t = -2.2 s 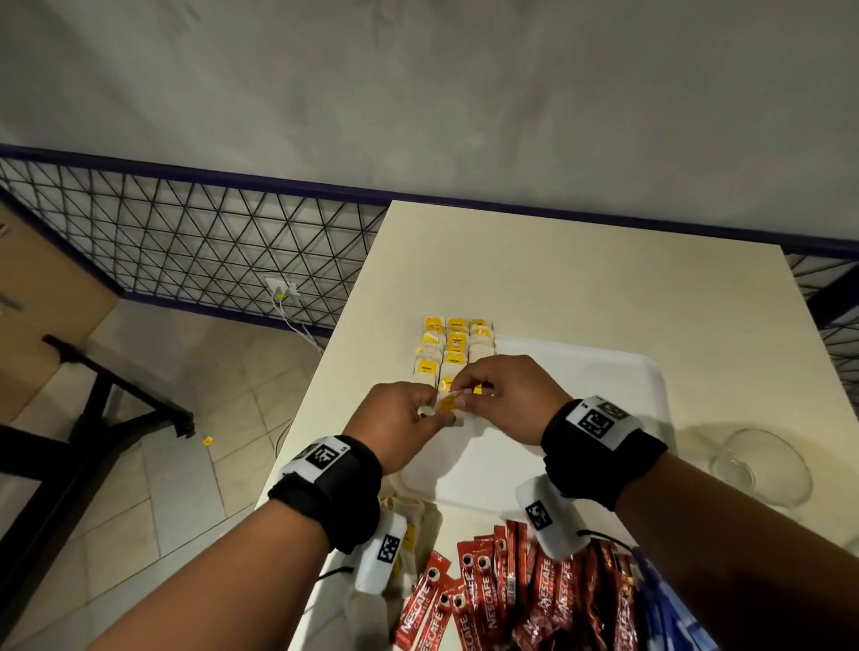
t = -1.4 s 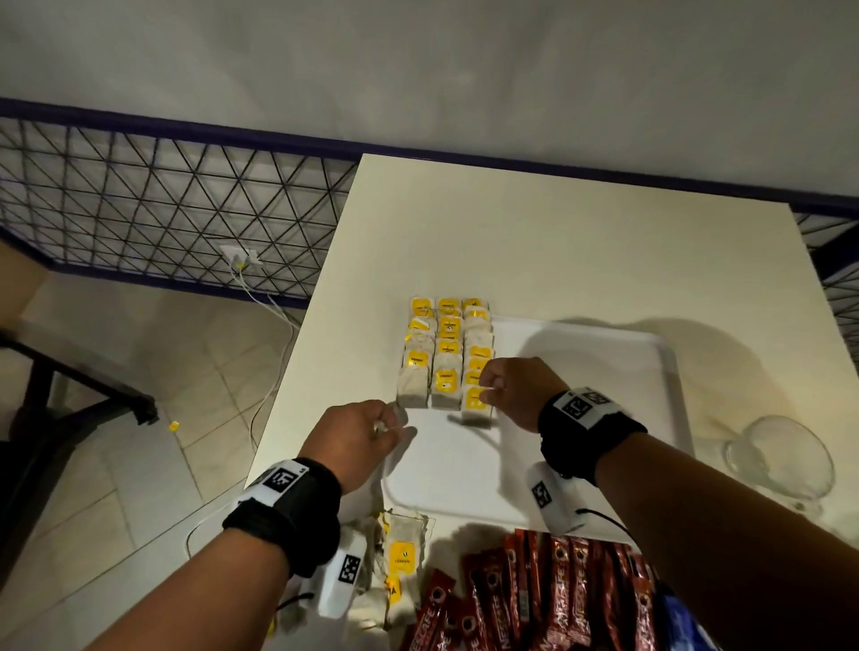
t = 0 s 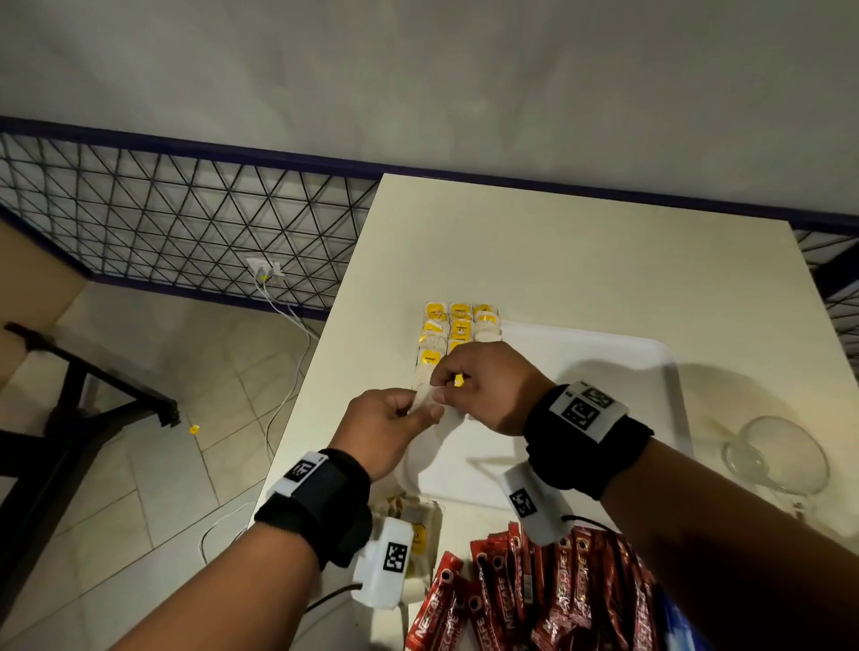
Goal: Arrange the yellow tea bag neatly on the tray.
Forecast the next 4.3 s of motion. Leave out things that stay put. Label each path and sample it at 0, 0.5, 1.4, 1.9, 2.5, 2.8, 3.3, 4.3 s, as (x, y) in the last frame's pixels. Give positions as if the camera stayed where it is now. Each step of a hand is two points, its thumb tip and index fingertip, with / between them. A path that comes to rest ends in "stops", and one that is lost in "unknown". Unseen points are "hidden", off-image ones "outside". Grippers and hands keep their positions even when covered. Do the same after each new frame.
tea bag with yellow tag: (427, 400) (455, 411) (447, 398) (455, 394) stops
bunch of yellow-tagged tea bags: (411, 518) (411, 518) (411, 518) (411, 518) (387, 524) (390, 521) (360, 518) (425, 478)
left hand: (447, 406)/(425, 431) (397, 397)/(388, 405) (378, 422)/(375, 415) (291, 605)/(293, 571) (398, 529)/(371, 505) (380, 524)/(369, 505) (355, 511)/(357, 509) (415, 442)/(441, 444)
right hand: (436, 391)/(434, 389) (456, 406)/(456, 407) (439, 408)/(451, 405) (430, 538)/(425, 519) (413, 546)/(433, 534) (412, 542)/(422, 528) (390, 560)/(408, 538) (428, 495)/(424, 481)

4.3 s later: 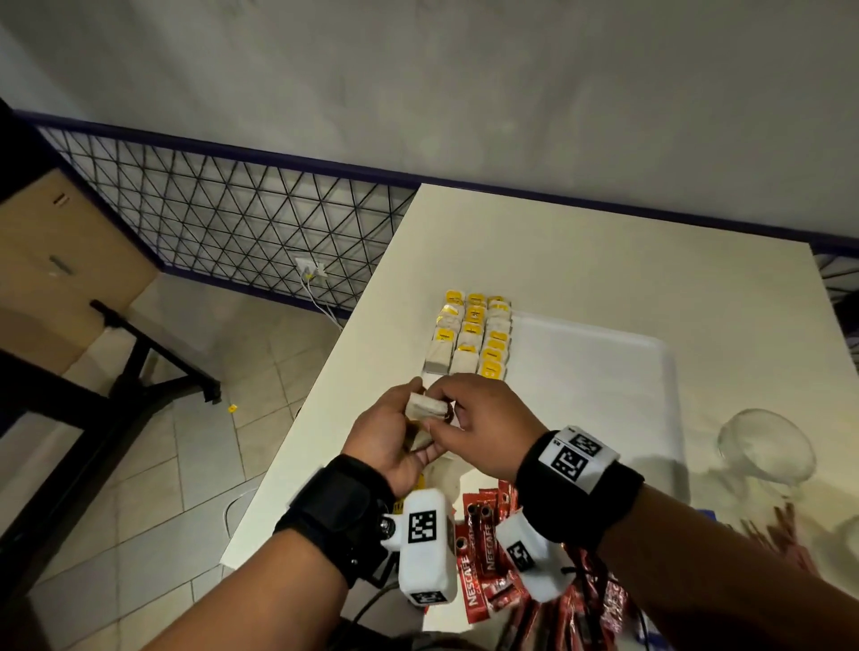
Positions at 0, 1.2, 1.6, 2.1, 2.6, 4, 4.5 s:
bunch of yellow-tagged tea bags: (424, 413) (397, 399) (385, 395) (376, 390) (397, 372) (375, 370) (407, 387)
tea bag with yellow tag: hidden (427, 377) (419, 383) (452, 357) (434, 349) hidden hidden
tea bag with yellow tag: hidden hidden hidden hidden hidden (397, 354) (444, 352)
left hand: (419, 382)/(440, 388) (414, 358)/(413, 386) (407, 362)/(413, 379) (383, 356)/(384, 372) (421, 362)/(416, 379) (390, 352)/(387, 363) (435, 356)/(425, 367)
right hand: (424, 417)/(422, 408) (426, 368)/(412, 344) (423, 374)/(405, 364) (457, 347)/(447, 341) (441, 335)/(439, 334) (397, 361)/(386, 332) (446, 361)/(452, 352)

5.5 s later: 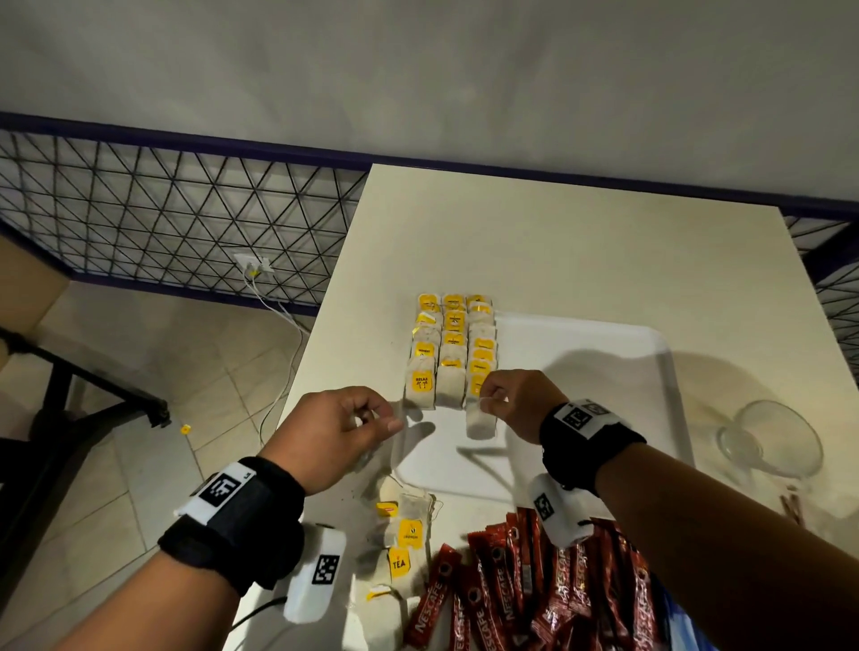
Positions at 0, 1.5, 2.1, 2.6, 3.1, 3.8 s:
bunch of yellow-tagged tea bags: (376, 420) (381, 434) (399, 430) (372, 441) (377, 422) (385, 393)
tea bag with yellow tag: hidden hidden (413, 403) (423, 393) (441, 398) (428, 385)
left hand: (399, 419)/(391, 424) (363, 372)/(402, 389) (391, 366)/(411, 382) (378, 411)/(381, 404) (447, 409)/(433, 398) (429, 391)/(422, 366)
right hand: (483, 403)/(485, 402) (394, 414)/(390, 397) (417, 379)/(424, 363) (435, 375)/(442, 381) (440, 371)/(440, 374) (440, 369)/(445, 381)

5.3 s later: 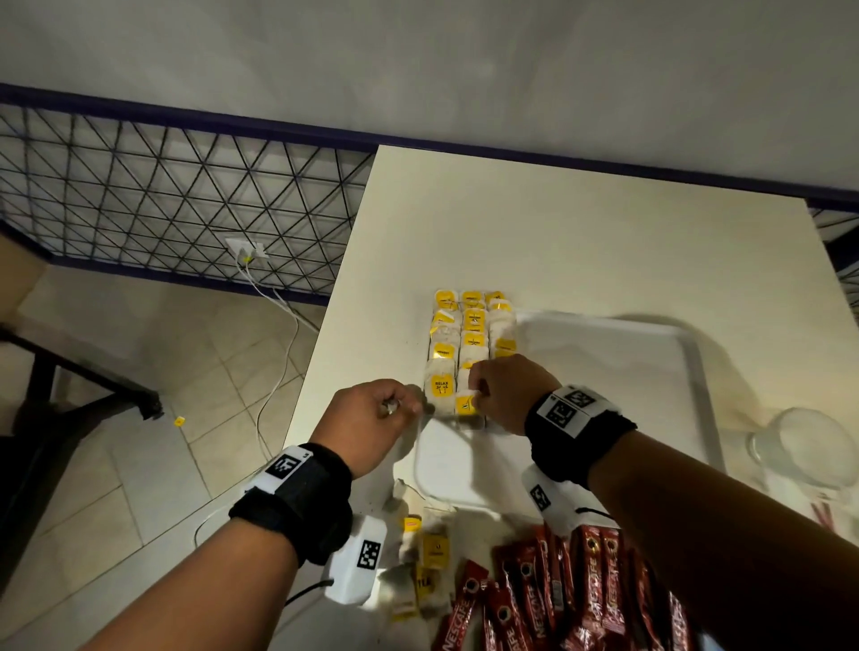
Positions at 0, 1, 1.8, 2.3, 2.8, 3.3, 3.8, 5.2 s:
bunch of yellow-tagged tea bags: (393, 405) (405, 453) hidden hidden (335, 432) (336, 432) (380, 431) (444, 437)
tea bag with yellow tag: hidden (408, 433) (453, 413) (438, 412) (438, 423) (437, 422) (437, 409) hidden
left hand: (415, 404)/(417, 408) (356, 379)/(426, 404) (452, 427)/(449, 412) (397, 416)/(388, 404) (359, 433)/(354, 425) (359, 430)/(354, 425) (386, 437)/(384, 429) (385, 373)/(462, 388)
right hand: (477, 396)/(472, 393) (413, 439)/(415, 431) (446, 440)/(437, 395) (441, 392)/(431, 395) (442, 398)/(438, 400) (439, 408)/(437, 406) (437, 385)/(450, 372) (499, 407)/(488, 402)

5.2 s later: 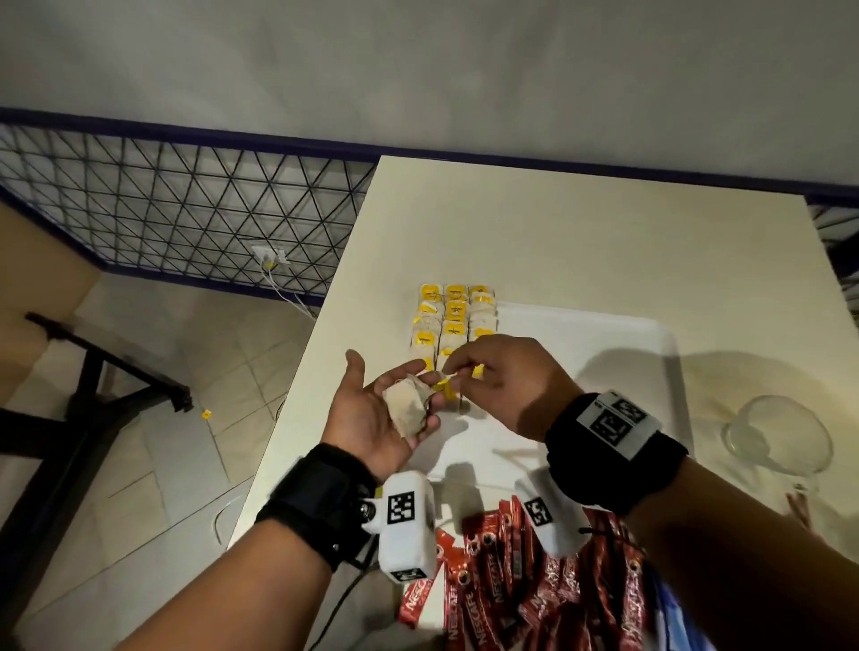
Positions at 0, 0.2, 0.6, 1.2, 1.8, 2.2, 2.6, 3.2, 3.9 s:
bunch of yellow-tagged tea bags: (407, 407) (424, 423) (443, 438) hidden hidden hidden hidden hidden hidden
tea bag with yellow tag: (432, 393) (441, 407) (457, 425) (452, 406) (469, 404) (479, 418) (470, 415) (473, 407) hidden
tea bag with yellow tag: hidden hidden hidden hidden hidden (390, 402) (392, 405) (404, 399) (419, 391)
left hand: (355, 348)/(425, 364) (362, 357)/(440, 364) (380, 354)/(461, 364) (470, 414)/(453, 407) (432, 395)/(430, 393) (412, 400)/(411, 403) (413, 403)/(412, 402) (405, 382)/(411, 404) (347, 344)/(407, 358)
right hand: (453, 378)/(444, 374) (447, 391)/(438, 383) (446, 430)/(428, 406) (455, 377)/(442, 385) (470, 391)/(462, 388) (477, 408)/(482, 403) (469, 406)/(479, 402) (466, 387)/(475, 383) (418, 384)/(411, 382)

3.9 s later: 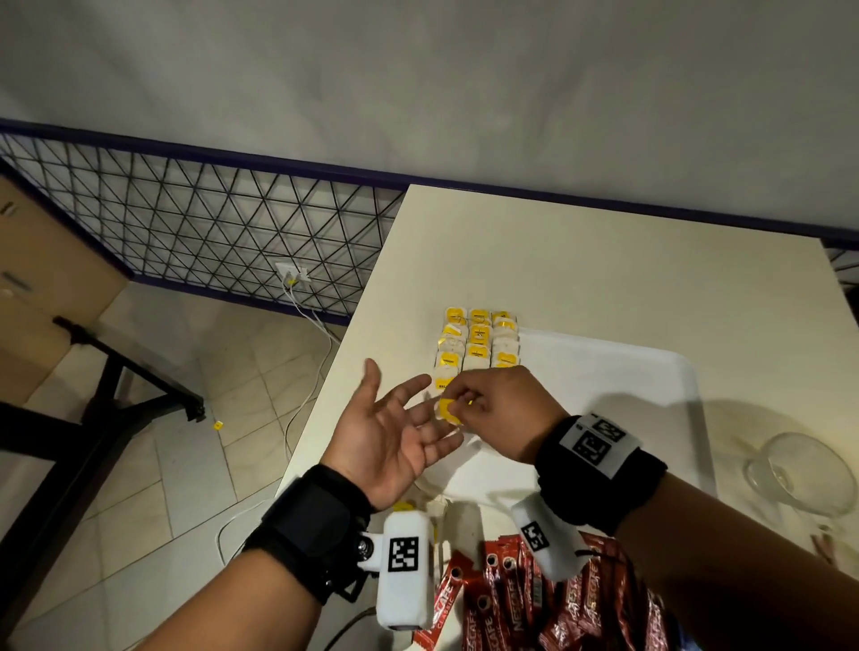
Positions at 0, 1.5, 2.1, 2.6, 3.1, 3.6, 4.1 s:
tea bag with yellow tag: (448, 411) (456, 391) (461, 431) (458, 427) (464, 433) stops
left hand: (385, 361)/(438, 378) (454, 398)/(452, 400) (422, 416)/(415, 422) (395, 419)/(395, 418) outside/(399, 517) (425, 603)/(449, 510) (435, 586)/(441, 537)
right hand: (448, 404)/(441, 401) (453, 388)/(455, 379) (468, 420)/(467, 421) (450, 421)/(455, 415) (445, 528)/(444, 519) (474, 569)/(478, 557) (493, 568)/(497, 558)

